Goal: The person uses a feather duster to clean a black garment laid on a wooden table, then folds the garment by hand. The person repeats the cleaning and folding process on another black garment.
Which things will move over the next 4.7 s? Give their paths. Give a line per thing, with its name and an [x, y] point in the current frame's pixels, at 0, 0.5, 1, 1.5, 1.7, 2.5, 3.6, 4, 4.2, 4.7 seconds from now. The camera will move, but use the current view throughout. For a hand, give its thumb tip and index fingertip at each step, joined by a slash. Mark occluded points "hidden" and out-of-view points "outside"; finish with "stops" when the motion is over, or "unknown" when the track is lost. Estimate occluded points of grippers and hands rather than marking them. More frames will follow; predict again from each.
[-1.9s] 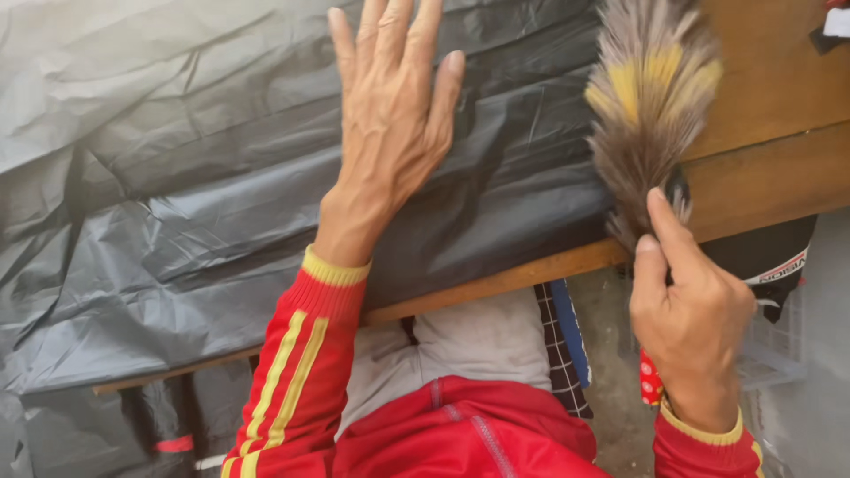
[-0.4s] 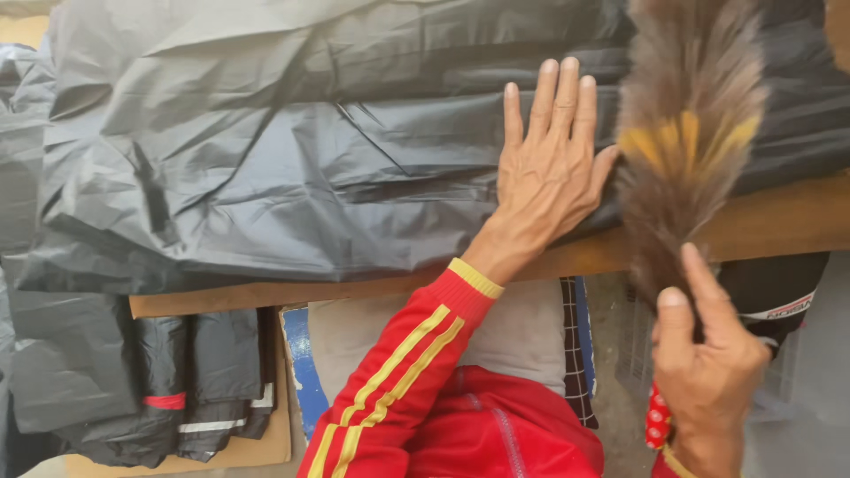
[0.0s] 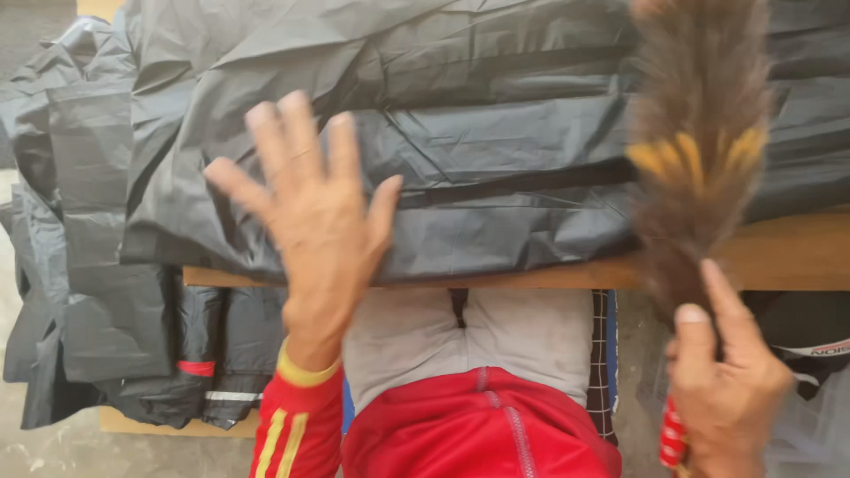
brown and yellow feather duster: [693, 186] [737, 250] [358, 234] [403, 186] [450, 218] [499, 255] [525, 265] [595, 104] outside outside
black garment: [465, 126] [427, 137] [375, 153] [332, 152] [396, 135] [451, 116] [457, 96] [369, 105] [446, 17] [418, 9]
left hand: [403, 183]/[350, 119] [330, 185]/[269, 136] [300, 214]/[251, 152] [206, 251]/[162, 196] [264, 232]/[211, 187] [415, 284]/[411, 272] [366, 270]/[383, 272] [343, 128]/[354, 150] outside outside
right hand: [696, 314]/[713, 267] [686, 373]/[717, 332] [413, 331]/[389, 296] [448, 297]/[430, 253] [522, 308]/[507, 262] [606, 296]/[612, 289] [658, 315]/[632, 300] [745, 238]/[721, 204] outside outside

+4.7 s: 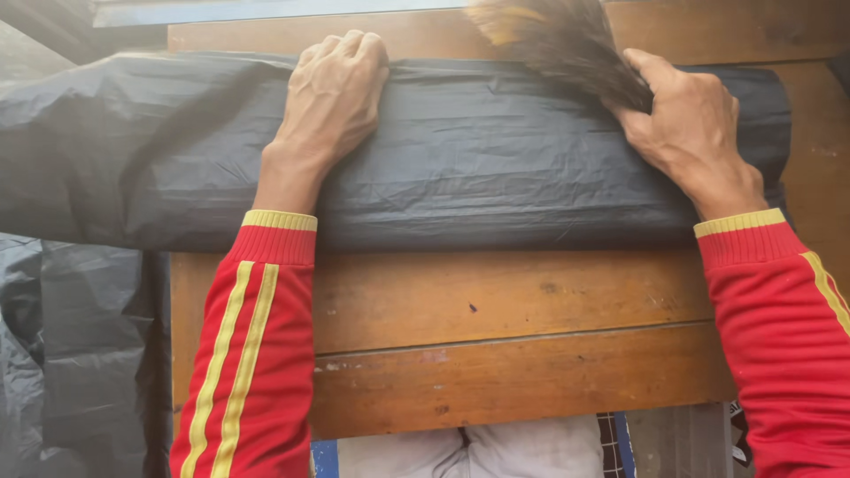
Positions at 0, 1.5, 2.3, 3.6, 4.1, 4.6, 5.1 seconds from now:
brown and yellow feather duster: [564, 42] [678, 89] [787, 101] [757, 195] [611, 221] outside outside
black garment: [405, 157] [400, 203] [452, 200] [452, 193] [468, 182] [451, 185] [438, 184]
left hand: [374, 66]/[369, 74] [562, 116]/[553, 111] [634, 184]/[627, 118] [641, 162]/[646, 108] [564, 133]/[571, 114] [586, 125]/[585, 103] [584, 127]/[585, 107]
right hand: [610, 104]/[625, 52] [686, 157]/[709, 157] [781, 163]/[824, 121] [766, 297]/[757, 252] [667, 326]/[653, 276] [842, 273]/outside [639, 192]/[698, 105]

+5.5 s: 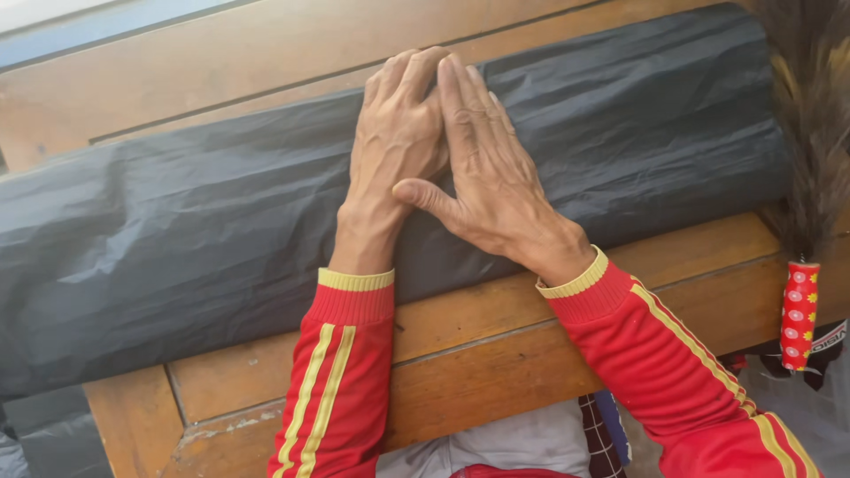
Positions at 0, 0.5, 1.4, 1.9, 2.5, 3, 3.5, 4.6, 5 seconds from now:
black garment: [339, 206] [339, 200] [289, 230] [270, 223] [286, 219] [277, 220] [317, 216] [283, 208] [265, 210]
left hand: [460, 98]/[455, 67] [475, 101]/[462, 60] [458, 185]/[439, 109] [461, 198]/[429, 109] [457, 195]/[438, 110] [484, 215]/[444, 103] [516, 202]/[496, 94] [406, 140]/[393, 75] [398, 139]/[381, 74]
right hand: [399, 191]/[444, 71] [572, 86]/[616, 8] [458, 121]/[510, 39] [500, 88]/[560, 26] [387, 268]/[431, 167] [607, 167]/[696, 96] [464, 139]/[509, 58] [520, 111]/[588, 33] [359, 198]/[394, 95]

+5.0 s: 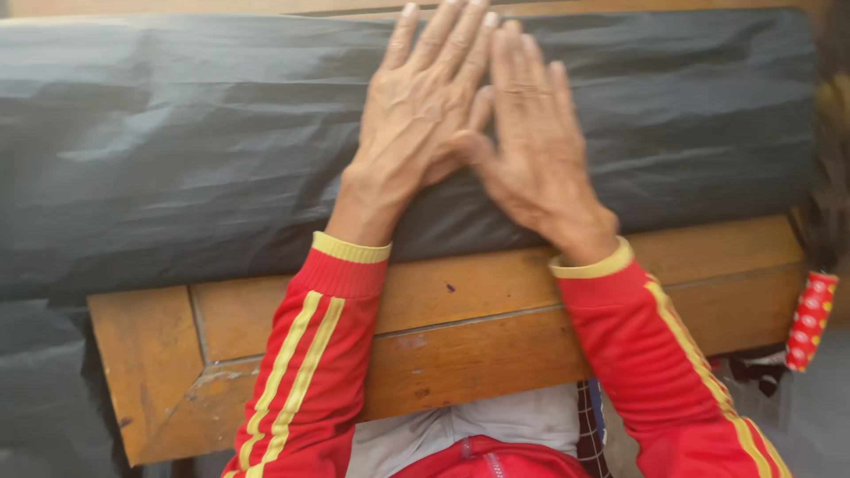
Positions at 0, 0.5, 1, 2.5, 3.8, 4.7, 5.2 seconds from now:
black garment: [339, 139] [393, 138] [409, 133] [410, 130] [438, 136] [519, 128] [503, 119]
left hand: [495, 90]/[496, 15] [457, 70]/[459, 1] [453, 73]/[456, 12] [457, 76]/[459, 6] [482, 86]/[482, 12] [386, 69]/[376, 63] [281, 69]/[275, 77]
right hand: [455, 141]/[506, 39] [517, 112]/[577, 15] [590, 71]/[650, 5] [606, 54]/outside [428, 103]/[475, 16] [373, 119]/[417, 29] [396, 84]/outside

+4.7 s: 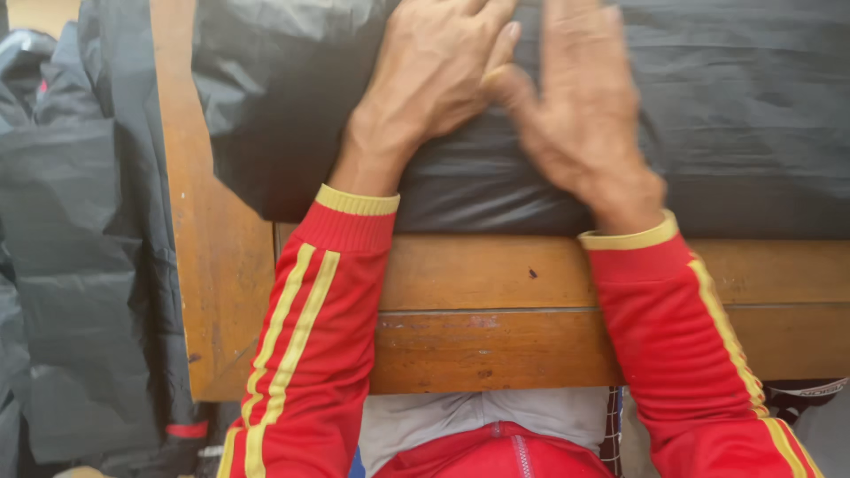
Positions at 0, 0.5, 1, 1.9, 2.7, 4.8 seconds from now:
black garment: [651, 113] [647, 99] [604, 124] [621, 98] [597, 105] [615, 109]
left hand: [515, 30]/[503, 21] [405, 14]/[391, 22] [423, 82]/[413, 86] outside [355, 43]/outside [493, 1]/outside
right hand: [492, 83]/outside [550, 44]/outside [442, 189]/[509, 80] [463, 70]/outside [579, 40]/outside [813, 32]/[819, 64]

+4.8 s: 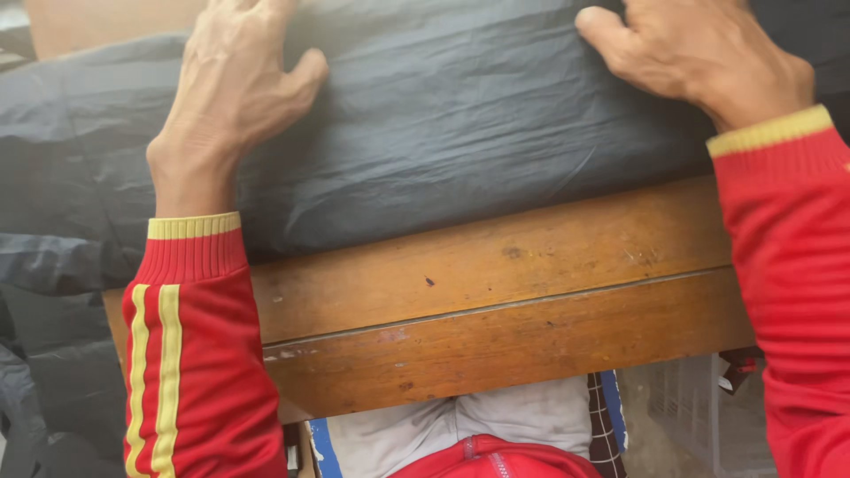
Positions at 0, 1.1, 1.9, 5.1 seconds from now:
black garment: [452, 119] [432, 274] [407, 188] [366, 179]
left hand: [304, 54]/[290, 22] [287, 234]/[297, 196] [224, 285]/[254, 318] [581, 145]/[574, 58]
right hand: [597, 15]/[637, 37] [605, 190]/[598, 123] [618, 249]/[578, 219] [496, 102]/[527, 3]

